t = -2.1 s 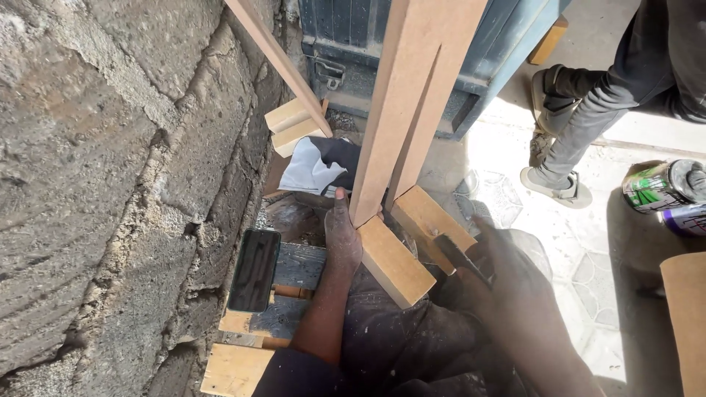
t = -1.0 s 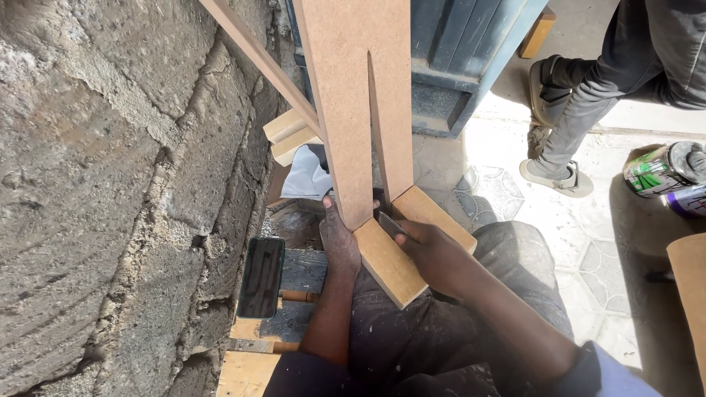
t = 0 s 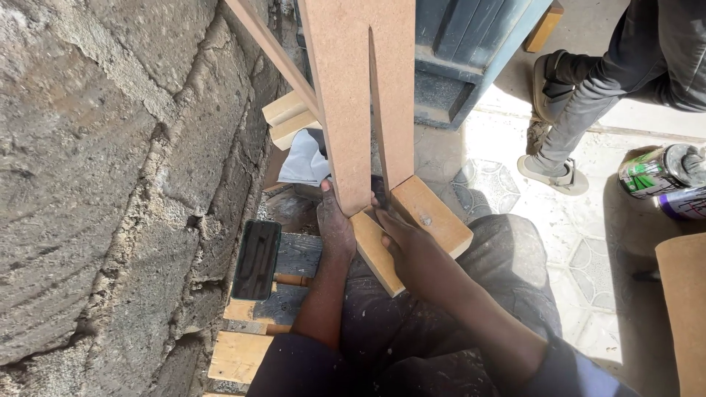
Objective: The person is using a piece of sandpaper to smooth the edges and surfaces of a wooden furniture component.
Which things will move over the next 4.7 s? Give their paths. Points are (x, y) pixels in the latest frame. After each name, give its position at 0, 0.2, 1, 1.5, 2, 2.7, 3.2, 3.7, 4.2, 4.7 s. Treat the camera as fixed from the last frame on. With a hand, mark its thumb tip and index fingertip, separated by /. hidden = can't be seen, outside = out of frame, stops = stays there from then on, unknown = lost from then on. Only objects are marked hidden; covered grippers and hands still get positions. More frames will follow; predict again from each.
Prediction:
wooden leg-shaped cutout with block feet: (349, 99) (359, 102) (338, 96) (363, 93) (371, 96) (382, 98) (364, 95) (401, 101) (376, 100) (391, 107)
dark folded sandpaper: (381, 216) (405, 261) (379, 210) (436, 259) (360, 265) (356, 261) (349, 255) (381, 287) (357, 256) (354, 254)
left hand: (322, 183)/(369, 191) (327, 185)/(371, 188) (320, 181)/(362, 184) (330, 181)/(371, 193) (330, 179)/(370, 188) (357, 183)/(378, 209) (360, 174)/(374, 196) (368, 177)/(383, 197) (358, 176)/(377, 194) (364, 179)/(382, 199)
right hand: (385, 239)/(370, 203) (421, 292)/(408, 254) (379, 214)/(362, 219) (449, 286)/(431, 241) (365, 297)/(363, 245) (355, 283)/(349, 235) (352, 276)/(343, 233) (385, 317)/(379, 268) (359, 286)/(359, 236) (357, 282)/(353, 231)

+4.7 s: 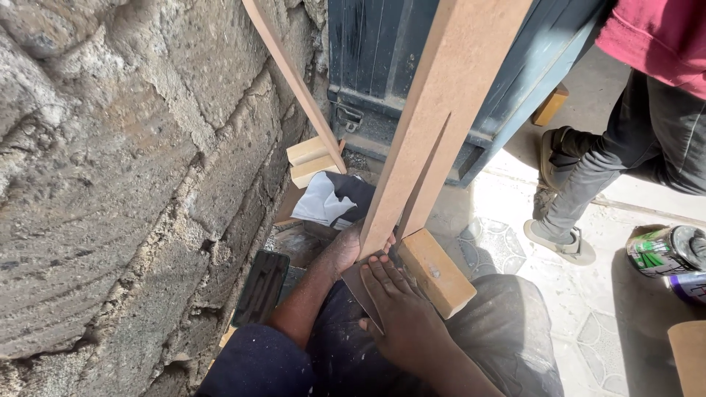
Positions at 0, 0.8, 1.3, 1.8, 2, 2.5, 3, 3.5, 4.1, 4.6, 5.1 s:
wooden leg-shaped cutout with block feet: (409, 160) (403, 153) (408, 153) (418, 154) (413, 153) (407, 152) (382, 148) (398, 154) (384, 149) (387, 150) (401, 152)
dark folded sandpaper: (362, 291) (393, 271) (400, 323) (380, 297) (392, 310) (405, 329) (363, 291) (361, 294) (406, 268) (401, 269) (407, 270)
left hand: (379, 221)/(393, 242) (380, 222)/(396, 233) (383, 221)/(395, 242) (385, 231)/(391, 244) (386, 226)/(392, 242) (372, 213)/(391, 228) (369, 226)/(384, 235) (372, 222)/(386, 230) (353, 210)/(374, 215) (358, 214)/(376, 221) (374, 210)/(391, 222)
right hand: (362, 319)/(363, 268) (389, 285)/(389, 249) (398, 352)/(397, 313) (373, 315)/(369, 290) (381, 333)/(384, 316) (407, 371)/(402, 325) (366, 343)/(360, 275) (364, 323)/(358, 277) (406, 272)/(394, 249) (408, 278)/(395, 257) (416, 283)/(401, 260)

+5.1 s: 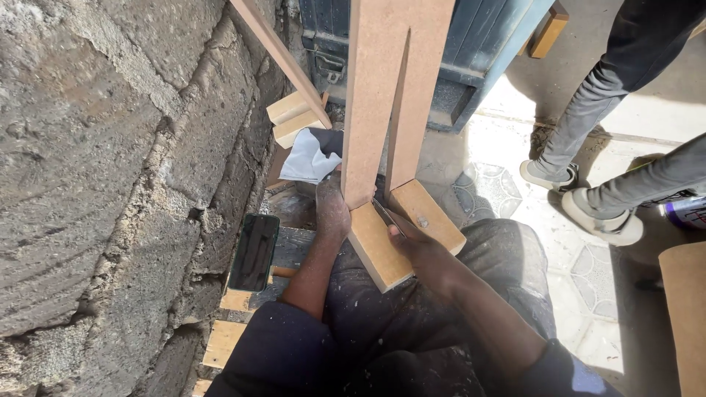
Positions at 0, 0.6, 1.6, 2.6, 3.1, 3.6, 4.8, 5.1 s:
wooden leg-shaped cutout with block feet: (374, 94) (389, 101) (388, 104) (399, 102) (394, 97) (390, 96) (397, 102) (395, 102)
dark folded sandpaper: (386, 217) (390, 218) (346, 243) (352, 255) (360, 254) (385, 263) (387, 256) (359, 287)
left hand: (351, 160)/(371, 171) (355, 158)/(369, 171) (368, 181)/(377, 186) (370, 181)/(374, 190) (371, 189)/(374, 185) (357, 174)/(373, 183) (363, 180)/(376, 189) (372, 191)/(375, 194)
right hand: (394, 229)/(381, 208) (389, 230)/(382, 213) (346, 266)/(345, 218) (380, 275)/(350, 239) (359, 276)/(359, 255) (379, 284)/(399, 243) (385, 282)/(389, 234) (368, 317)/(368, 265)

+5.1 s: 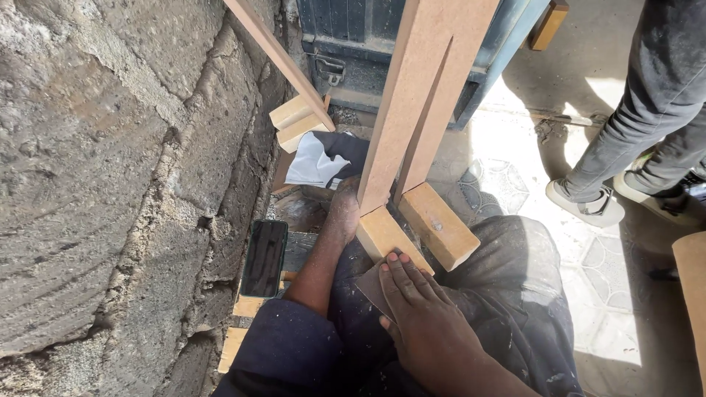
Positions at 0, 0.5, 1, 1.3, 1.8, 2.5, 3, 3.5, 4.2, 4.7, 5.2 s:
wooden leg-shaped cutout with block feet: (402, 101) (391, 100) (394, 98) (392, 92) (373, 94) (389, 99) (388, 97) (375, 101) (417, 100) (380, 88) (357, 98)
dark folded sandpaper: (374, 289) (385, 292) (440, 269) (398, 216) (409, 223) (390, 297) (387, 292) (380, 275) (372, 248) (479, 251) (434, 258)
left hand: (381, 192)/(385, 194) (375, 181)/(384, 183) (376, 177)/(385, 189) (374, 178)/(386, 194) (360, 178)/(381, 186) (371, 181)/(381, 188) (374, 176)/(382, 178) (370, 181)/(380, 180) (383, 192)/(388, 178) (365, 176)/(378, 184) (335, 153)/(357, 163)
right hand: (384, 318)/(382, 266) (394, 325)/(393, 271) (440, 271)/(427, 245) (399, 217)/(389, 196) (402, 228)/(394, 203) (387, 340)/(392, 273) (373, 330)/(391, 269) (370, 290)/(383, 257) (369, 275)/(377, 234) (491, 240)/(493, 262) (416, 241)/(426, 242)

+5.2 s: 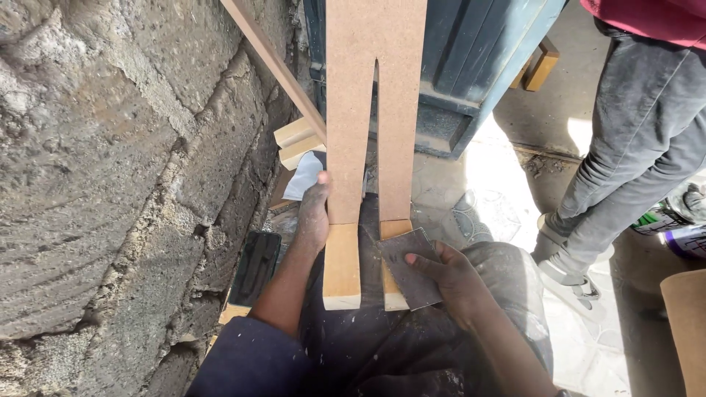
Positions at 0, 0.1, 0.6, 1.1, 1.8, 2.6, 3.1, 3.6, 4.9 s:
wooden leg-shaped cutout with block feet: (351, 119) (353, 116) (348, 112) (349, 106) (356, 117) (376, 118) (375, 118) (389, 116) (382, 115)
dark folded sandpaper: (411, 268) (408, 268) (391, 266) (427, 261) (398, 256) (380, 287) (387, 280) (376, 294) (396, 250)
left hand: (328, 167)/(348, 178) (362, 164)/(356, 165) (370, 174)/(329, 143) (397, 250)/(368, 227) (384, 277)/(361, 235) (381, 274)/(359, 245) (385, 276)/(357, 250) (378, 274)/(358, 249) (381, 285)/(356, 248)
right hand: (396, 251)/(406, 253) (392, 253)/(403, 258) (377, 254)/(390, 260) (424, 247)/(420, 234) (413, 275)/(389, 237) (398, 311)/(368, 267) (402, 303)/(373, 257) (399, 317)/(363, 275) (416, 281)/(394, 235)

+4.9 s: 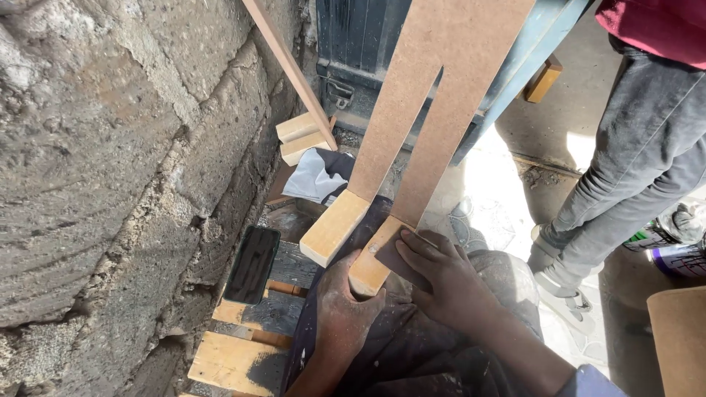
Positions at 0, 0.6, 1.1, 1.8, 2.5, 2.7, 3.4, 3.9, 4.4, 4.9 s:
wooden leg-shaped cutout with block feet: (393, 119) (411, 121) (423, 128) (395, 118) (399, 121) (396, 119) (398, 123) stops
dark folded sandpaper: (399, 257) (390, 268) (392, 256) (386, 263) (364, 256) (370, 236) (361, 295) (374, 296) (378, 308) (403, 259)
left hand: (382, 292)/(358, 253) (383, 290)/(358, 257) (386, 292)/(366, 261) (381, 286)/(359, 256) (379, 287)/(356, 262) (380, 284)/(353, 256) (382, 286)/(357, 258) (375, 277)/(361, 260) (377, 276)/(360, 258) (380, 286)/(356, 258)
right hand: (418, 289)/(399, 242) (421, 301)/(389, 263) (430, 291)/(389, 257) (422, 303)/(383, 265) (414, 272)/(355, 249) (416, 260)/(359, 242) (426, 314)/(361, 284) (384, 338)/(369, 289) (398, 325)/(374, 280) (398, 287)/(393, 254)

